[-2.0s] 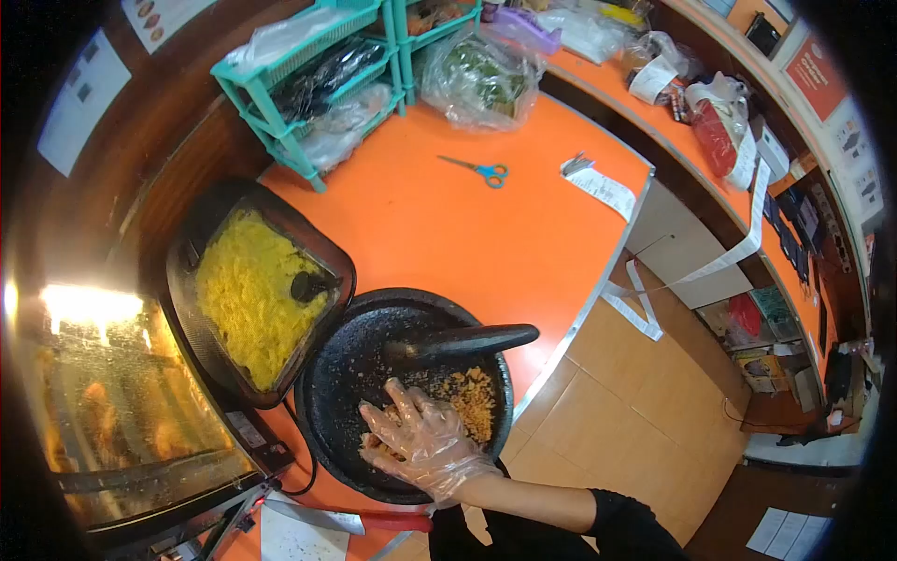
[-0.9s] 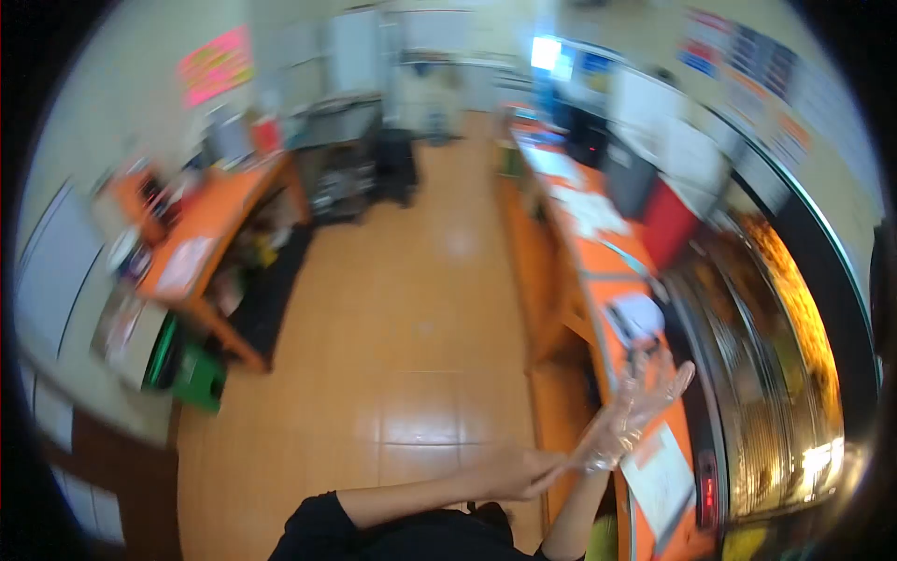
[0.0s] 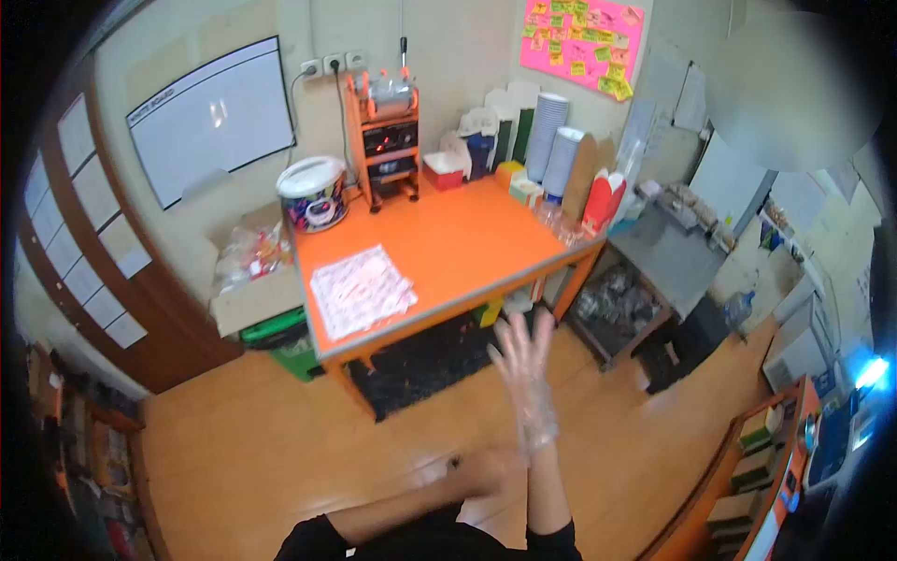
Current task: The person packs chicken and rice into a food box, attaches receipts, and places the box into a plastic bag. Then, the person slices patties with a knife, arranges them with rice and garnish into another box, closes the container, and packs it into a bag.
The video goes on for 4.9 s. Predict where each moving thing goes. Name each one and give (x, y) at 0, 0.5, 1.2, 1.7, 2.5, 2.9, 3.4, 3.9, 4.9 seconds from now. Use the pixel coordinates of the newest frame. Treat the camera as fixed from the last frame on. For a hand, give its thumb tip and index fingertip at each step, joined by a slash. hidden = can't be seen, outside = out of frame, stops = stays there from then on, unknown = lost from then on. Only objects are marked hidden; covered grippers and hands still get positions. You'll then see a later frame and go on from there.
red paper food box: hidden hidden (493, 118) (506, 55) outside outside hidden hidden hidden
left hand: (525, 470)/(519, 461) (528, 248)/(525, 251) (510, 132)/(500, 116) (526, 135)/(507, 122) (566, 547)/(552, 553) outside unknown
right hand: (526, 350)/(542, 311) (567, 258)/(566, 256) (498, 121)/(496, 124) (497, 63)/(495, 60) (596, 506)/(584, 514) outside unknown

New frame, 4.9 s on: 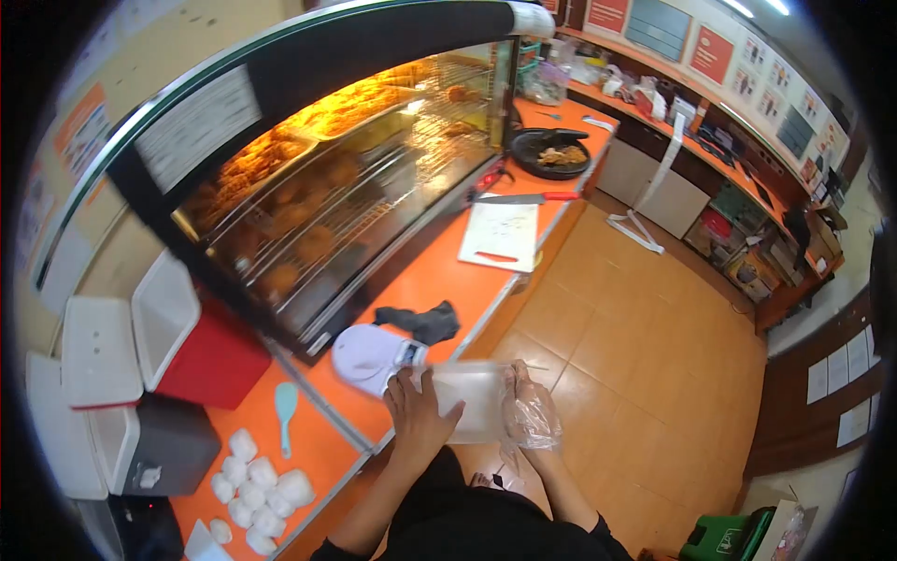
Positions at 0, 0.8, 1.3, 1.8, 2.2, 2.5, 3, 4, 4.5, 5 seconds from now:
red paper food box: (469, 401) (503, 215) (540, 176) (557, 130) (552, 122) stops
smashed fried chicken piece: (554, 156) (555, 144) (567, 115) (564, 110) (560, 113) (559, 116) stops
wrapped white rice ball: hidden (516, 228) (552, 187) (561, 136) (552, 126) stops
left hand: (456, 402)/(428, 377) (514, 213)/(497, 217) (553, 174)/(531, 186) (562, 127)/(546, 129) (555, 117)/(539, 118) (555, 117)/(541, 123) (577, 107)/(568, 105) (574, 108)/(566, 104) (584, 91)/(571, 94) (526, 135)/(518, 134)
right hand: (510, 373)/(515, 373) (541, 153)/(543, 143) (556, 129)/(552, 130) (578, 109)/(577, 111) (598, 115)/(597, 116) (573, 91)/(571, 90) (563, 75)/(561, 79) (577, 78)/(573, 79) (578, 70)/(567, 64) (556, 75)/(553, 75)

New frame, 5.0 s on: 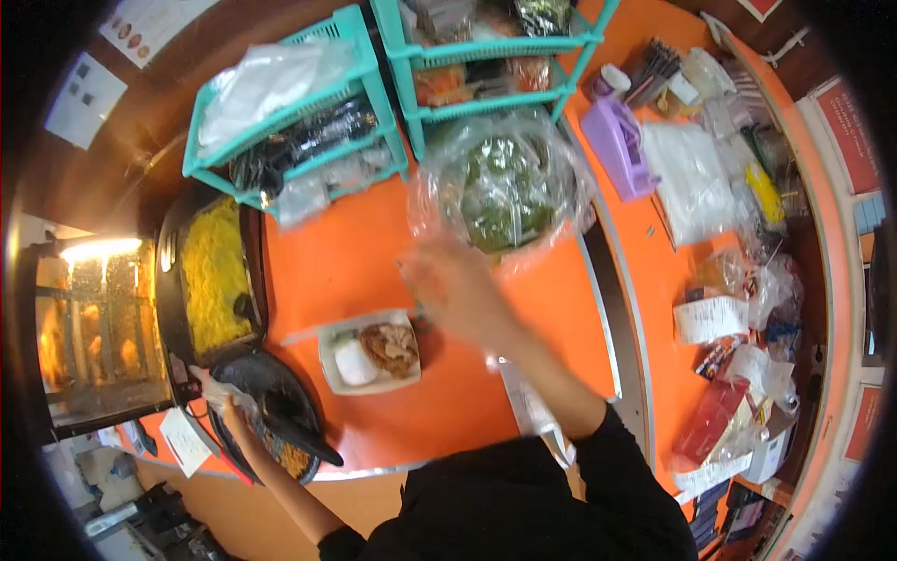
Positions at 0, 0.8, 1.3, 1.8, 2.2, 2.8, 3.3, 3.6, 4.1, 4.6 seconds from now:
red paper food box: (369, 352) (369, 352) (360, 362) (384, 380) (383, 358) (377, 360) (371, 358) (370, 363) (379, 363) (419, 395)
red sauce packet: hidden (418, 334) (364, 374) hidden hidden hidden hidden hidden hidden hidden
left hand: (214, 397)/(201, 391) (298, 437)/(296, 429) (380, 442)/(378, 433) (352, 423)/(334, 415) (353, 386)/(345, 391) (335, 386)/(338, 378) (321, 364)/(322, 352) (322, 361)/(325, 352) (329, 354)/(317, 338) (463, 380)/(452, 371)
right hand: (419, 275)/(411, 261) (442, 286)/(448, 285) (372, 326)/(361, 296) (394, 385)/(412, 350) (414, 356)/(433, 361) (412, 368)/(416, 344) (398, 339)/(403, 318) (382, 335)/(381, 326) (383, 325)/(387, 318) (650, 166)/(657, 169)

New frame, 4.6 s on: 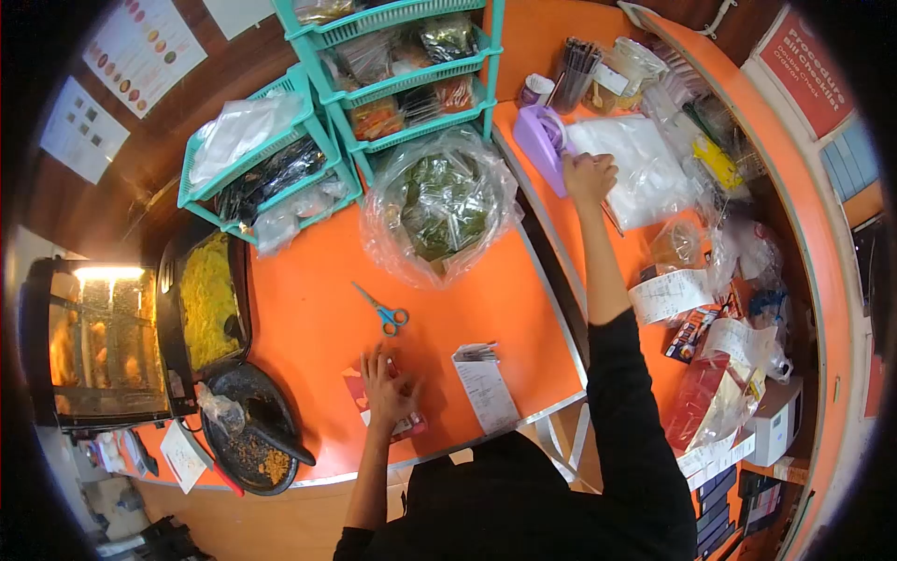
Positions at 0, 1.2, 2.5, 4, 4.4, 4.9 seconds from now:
red paper food box: (385, 400) (492, 315) (474, 317) (443, 340) (441, 347) (431, 353)
left hand: (417, 378)/(407, 370) (507, 335)/(489, 267) (502, 331)/(477, 274) (470, 357)/(440, 304) (472, 363)/(442, 311) (461, 363)/(429, 315)
right hand: (575, 157)/(585, 158) (544, 298)/(550, 302) (551, 290)/(544, 313) (552, 287)/(555, 281) (586, 293)/(579, 283) (590, 276)/(586, 272)

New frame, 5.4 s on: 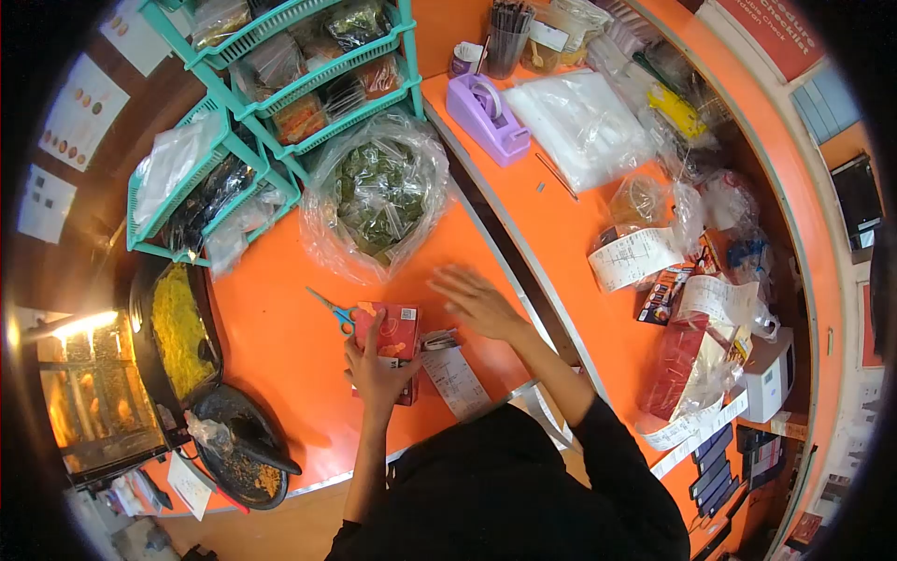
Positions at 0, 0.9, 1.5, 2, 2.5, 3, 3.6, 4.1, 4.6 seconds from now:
red paper food box: (385, 349) (408, 291) (449, 265) (333, 352) (303, 374) stops
clear plastic carrier bag: hidden hidden hidden (592, 130) (633, 85) (400, 432) (318, 548) (333, 553) (340, 560)
left hand: (414, 356)/(378, 313) (439, 316)/(411, 255) (484, 284)/(452, 219) (358, 360)/(323, 315) (377, 332)/(355, 306) (361, 417)/(391, 377) outside/(261, 529) outside outside/(251, 538)
right hand: (459, 302)/(449, 284) (527, 146)/(524, 159) (470, 271)/(494, 269) (615, 138)/(616, 133) (658, 30)/(660, 44) (417, 435)/(402, 425) (316, 514)/(303, 496) (344, 491)/(346, 498) (379, 525)/(373, 520)

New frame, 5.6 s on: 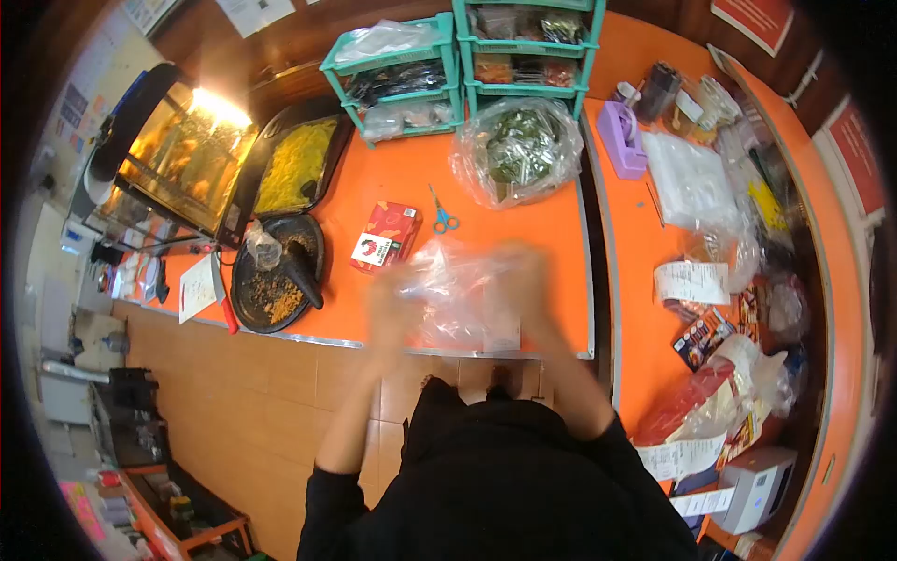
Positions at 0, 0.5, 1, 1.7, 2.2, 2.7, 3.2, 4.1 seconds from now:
red paper food box: (384, 237) (384, 237) (384, 237) (384, 237) (384, 237) (384, 237) (350, 234) (358, 273)
clear plastic carrier bag: (460, 295) (439, 266) (400, 234) (424, 238) (442, 288) (423, 294) (423, 310) (333, 275)
folded clear plastic glove: hidden hidden hidden hidden (387, 5) (393, 309) hidden hidden
left hand: (394, 293)/(391, 267) (367, 296)/(347, 274) (359, 249)/(343, 240) (379, 264)/(373, 249) (407, 326)/(406, 306) (399, 336)/(391, 317) (394, 344)/(383, 316) (285, 297)/(299, 261)
right hand: (503, 252)/(517, 257) (497, 209)/(505, 211) (469, 176)/(458, 146) (417, 150)/(413, 142) outside (406, 303)/(396, 292) (363, 258)/(310, 224) (389, 230)/(400, 218)

